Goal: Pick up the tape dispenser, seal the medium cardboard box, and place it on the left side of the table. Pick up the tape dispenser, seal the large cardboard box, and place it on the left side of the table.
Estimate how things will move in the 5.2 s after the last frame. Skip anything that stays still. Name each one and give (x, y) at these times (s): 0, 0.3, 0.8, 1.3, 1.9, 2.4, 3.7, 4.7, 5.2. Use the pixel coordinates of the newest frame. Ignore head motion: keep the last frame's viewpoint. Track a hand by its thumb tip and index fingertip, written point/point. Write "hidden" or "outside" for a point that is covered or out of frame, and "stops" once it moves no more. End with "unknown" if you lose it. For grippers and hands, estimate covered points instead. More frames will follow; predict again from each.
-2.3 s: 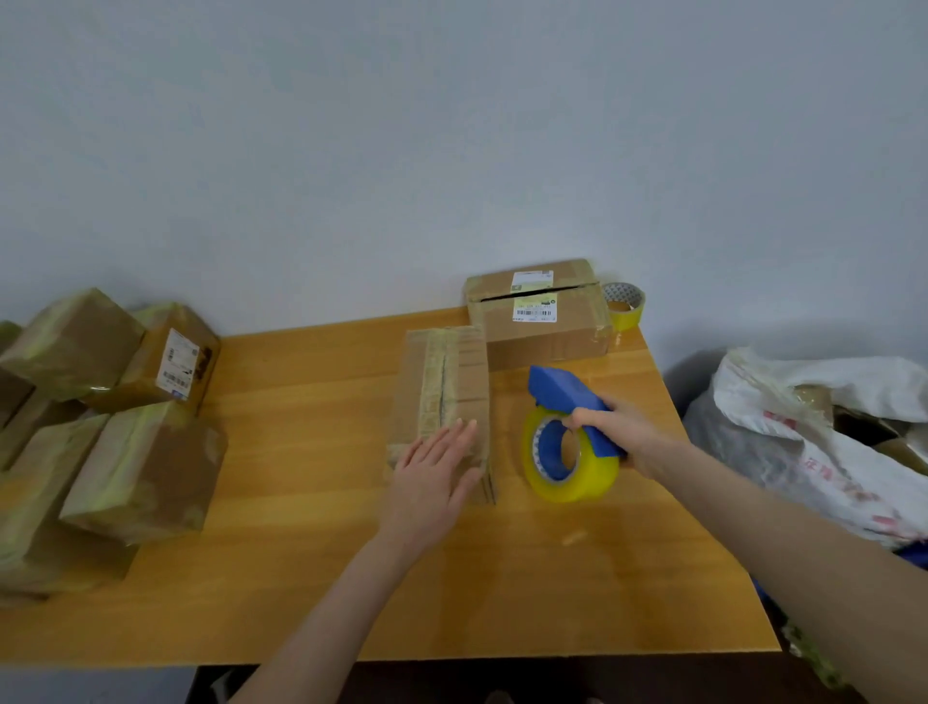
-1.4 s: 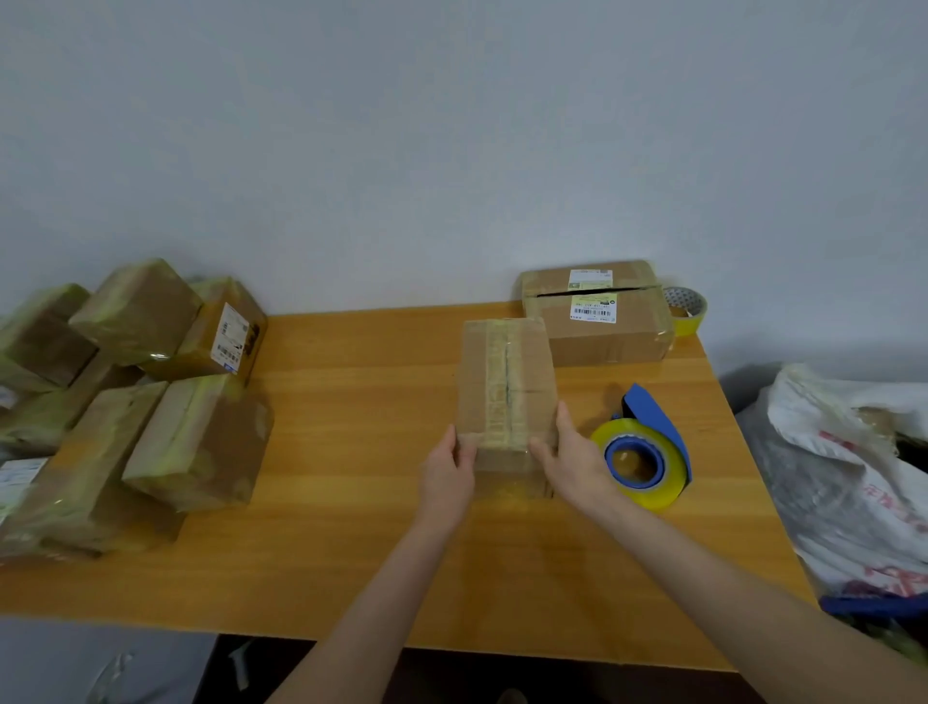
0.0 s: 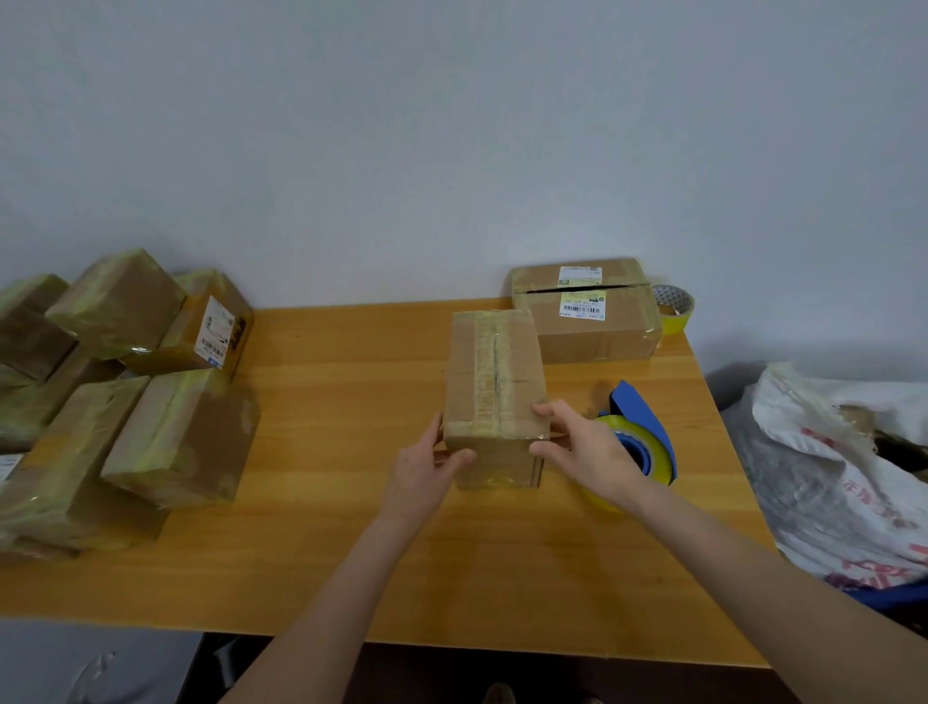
plain taped cardboard box: (496, 395) (494, 393) (492, 394) (472, 375) (294, 289) (241, 320) stops
cardboard box with white shipping label: (586, 308) (586, 308) (586, 308) (586, 308) (586, 308) (586, 308) (586, 308) (480, 376) (507, 467)
left hand: (469, 448)/(447, 409) (497, 424)/(455, 415) (460, 415)/(442, 411) (459, 394)/(427, 385) (246, 313)/(223, 297) (196, 319)/(185, 297) (551, 355)/(530, 329) (442, 350)/(402, 351) (462, 467)/(412, 461)
right hand: (528, 443)/(535, 409) (510, 424)/(535, 411) (526, 415)/(532, 433) (486, 400)/(501, 372) (280, 328)/(299, 301) (229, 330)/(251, 309) (596, 355)/(621, 328) (543, 369)/(567, 377) (590, 458)/(631, 474)

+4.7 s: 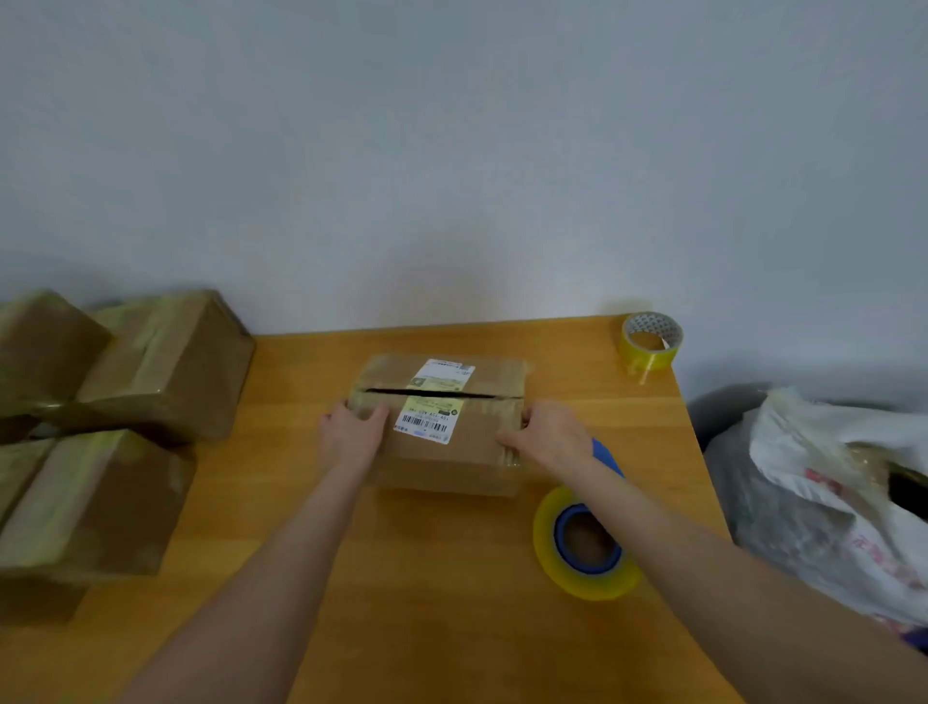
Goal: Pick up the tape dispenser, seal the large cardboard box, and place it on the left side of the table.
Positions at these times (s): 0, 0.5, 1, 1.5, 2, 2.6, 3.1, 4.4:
cardboard box with white shipping label: (439, 421) (461, 537) (472, 541) (473, 549) (498, 569) (490, 593) stops
blue tape dispenser with yellow roll: (587, 528) (587, 528) (622, 521) (625, 532) (644, 478) (507, 542) (509, 541) (513, 546)
left hand: (385, 404)/(344, 403) (401, 554)/(347, 541) (446, 589)/(408, 505) (439, 612)/(412, 510) (452, 625)/(433, 524) (384, 514)/(404, 525) (431, 533)/(431, 531) (379, 545)/(381, 544)
right hand: (498, 431)/(525, 442) (547, 553)/(592, 579) (627, 541)/(664, 541) (613, 494)/(635, 506) (644, 509)/(642, 447) (518, 590)/(487, 502) (526, 588)/(491, 504) (514, 583)/(486, 509)

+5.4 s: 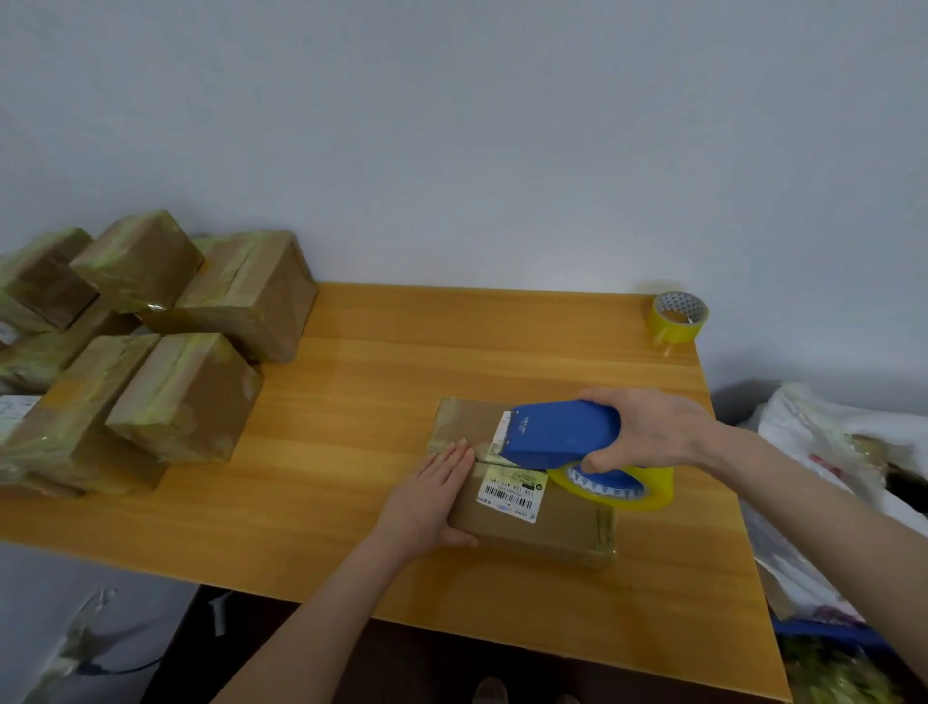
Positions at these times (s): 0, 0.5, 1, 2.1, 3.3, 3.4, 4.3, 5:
cardboard box with white shipping label: (522, 483) (500, 478) (499, 472) (464, 468) (449, 455) (448, 455) (453, 432) (522, 415)
blue tape dispenser with yellow roll: (587, 454) (557, 451) (620, 470) (620, 494) (632, 507) (618, 504) (636, 445) (632, 397)
left hand: (483, 538)/(472, 438) (462, 530)/(467, 442) (472, 530)/(466, 431) (520, 551)/(519, 449) (526, 536)/(522, 446) (526, 538)/(523, 448) (516, 485)/(523, 422) (491, 486)/(522, 427)
right hand: (574, 462)/(564, 407) (542, 462)/(539, 400) (603, 483)/(593, 427) (615, 508)/(601, 453) (628, 522)/(610, 477) (608, 516)/(595, 472) (620, 426)/(630, 407) (625, 402)/(640, 354)

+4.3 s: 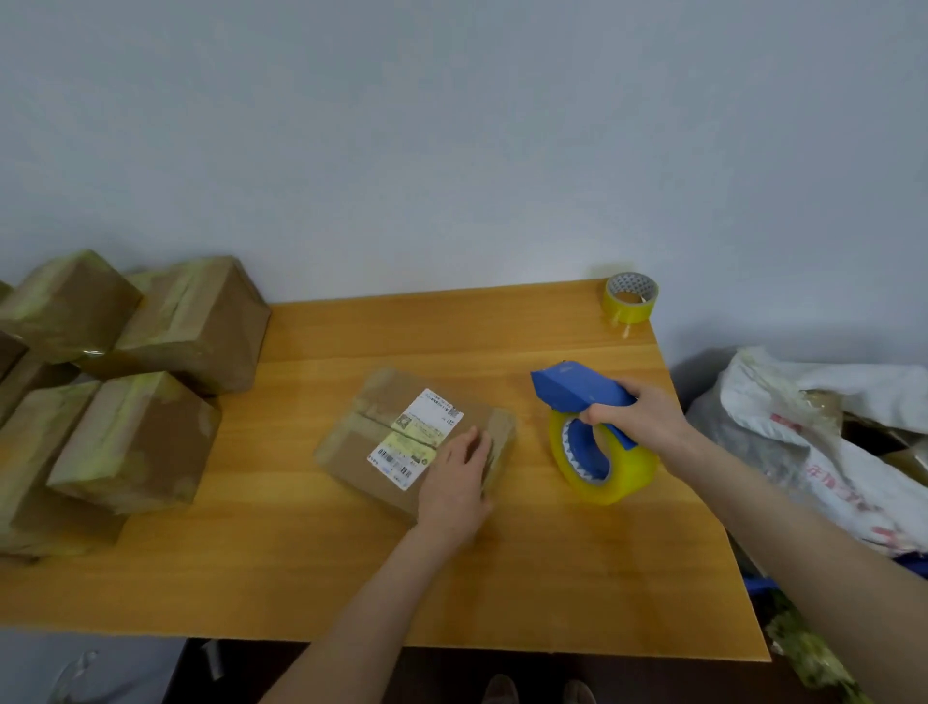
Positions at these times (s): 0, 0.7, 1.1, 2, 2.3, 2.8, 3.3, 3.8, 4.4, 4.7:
cardboard box with white shipping label: (416, 443) (485, 417) (474, 429) stops
blue tape dispenser with yellow roll: (596, 433) (585, 386) (567, 401) (539, 440) (553, 442) (554, 432) (547, 432) (559, 427) (542, 427) (538, 433)
left hand: (487, 488)/(487, 423) (462, 492)/(487, 428) (459, 368)/(474, 385) (478, 418)/(487, 415) (467, 400)/(480, 405) (504, 407)/(500, 406) (480, 402)/(479, 414) (420, 384)/(449, 423) (486, 429)/(481, 425) (477, 430)/(476, 433)
right hand: (579, 416)/(587, 395) (579, 392)/(588, 343) (587, 423)/(560, 366) (560, 462)/(530, 404) (573, 457)/(544, 402) (576, 434)/(547, 397) (563, 428)/(542, 394) (576, 435)/(549, 391) (557, 437)/(533, 394) (552, 443)/(531, 400)

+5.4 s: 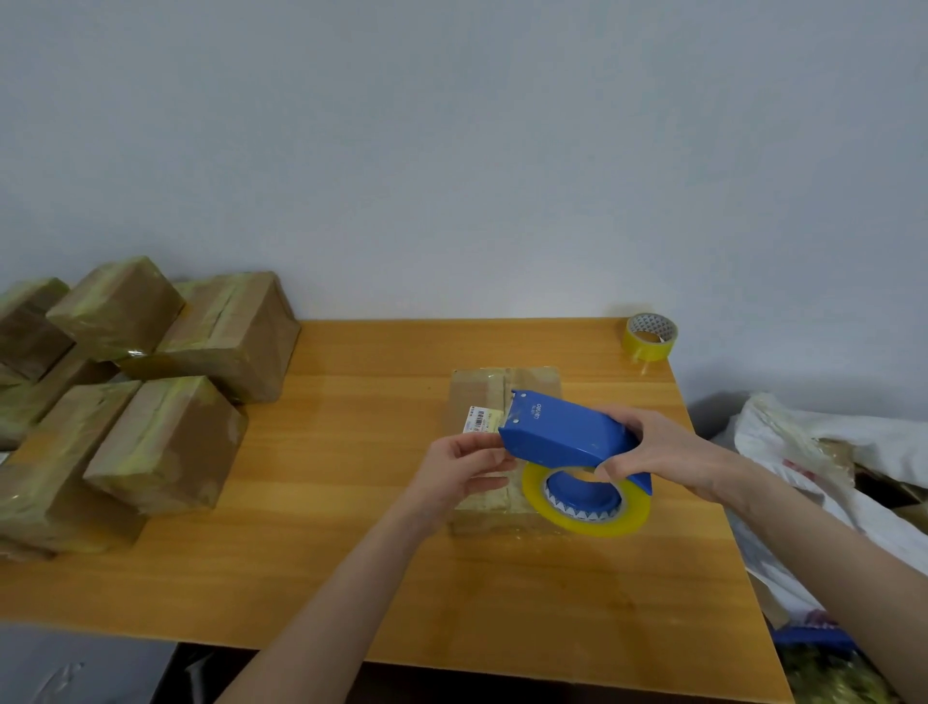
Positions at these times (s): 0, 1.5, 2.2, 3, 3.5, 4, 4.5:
cardboard box with white shipping label: (505, 451) (505, 451) (505, 451) (505, 451) (505, 451) (505, 451) (488, 430)
blue tape dispenser with yellow roll: (580, 460) (591, 459) (597, 491) (632, 506) (654, 514) (607, 507) (599, 506)
left hand: (504, 454)/(511, 442) (520, 441)/(516, 448) (450, 465)/(455, 473) (384, 483)/(394, 493) (417, 511)/(426, 518) (393, 498)/(401, 511) (496, 523)/(506, 468)
right hand: (599, 481)/(566, 432) (611, 488)/(581, 429) (606, 512)/(576, 448) (634, 522)/(609, 459) (659, 531)/(629, 468) (607, 522)/(586, 460) (591, 526)/(575, 463)

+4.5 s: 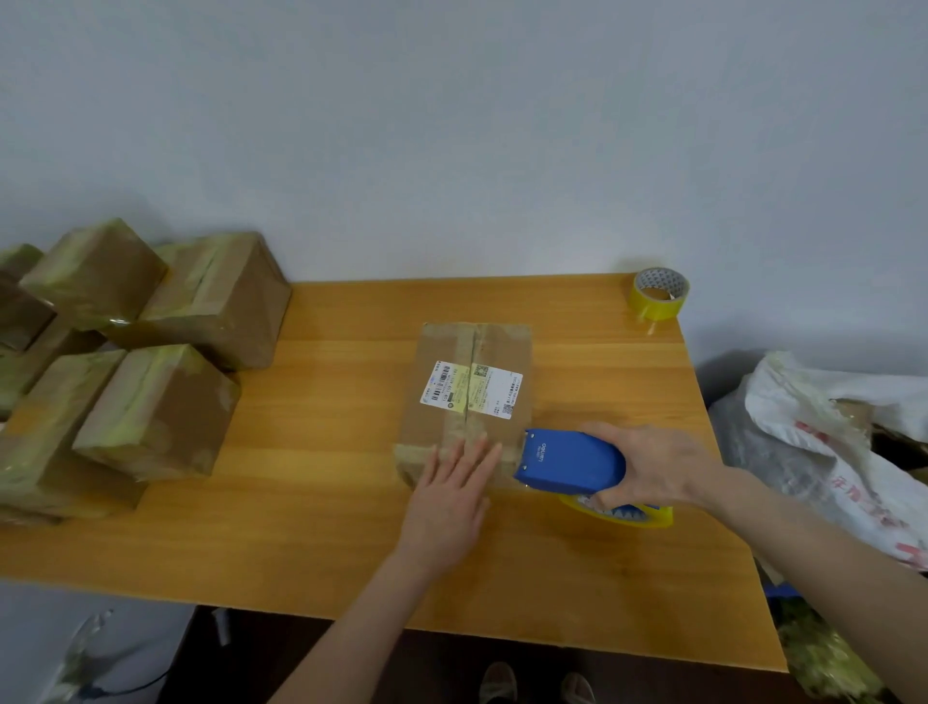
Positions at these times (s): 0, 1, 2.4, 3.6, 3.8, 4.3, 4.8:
cardboard box with white shipping label: (468, 402) (470, 398) (467, 396) (486, 391) (483, 386) (483, 382) (444, 374)
blue tape dispenser with yellow roll: (593, 476) (606, 468) (610, 426) stops
left hand: (487, 492)/(496, 437) (472, 507)/(489, 445) (431, 437)/(407, 414) (454, 468)/(424, 447) (487, 464)/(417, 415) (437, 463)/(417, 413) (470, 436)/(436, 387)
right hand: (584, 497)/(570, 430) (584, 483)/(576, 447) (509, 448)/(537, 415) (543, 459)/(558, 415) (505, 468)/(550, 416) (541, 456)/(541, 406) (499, 448)/(480, 430)

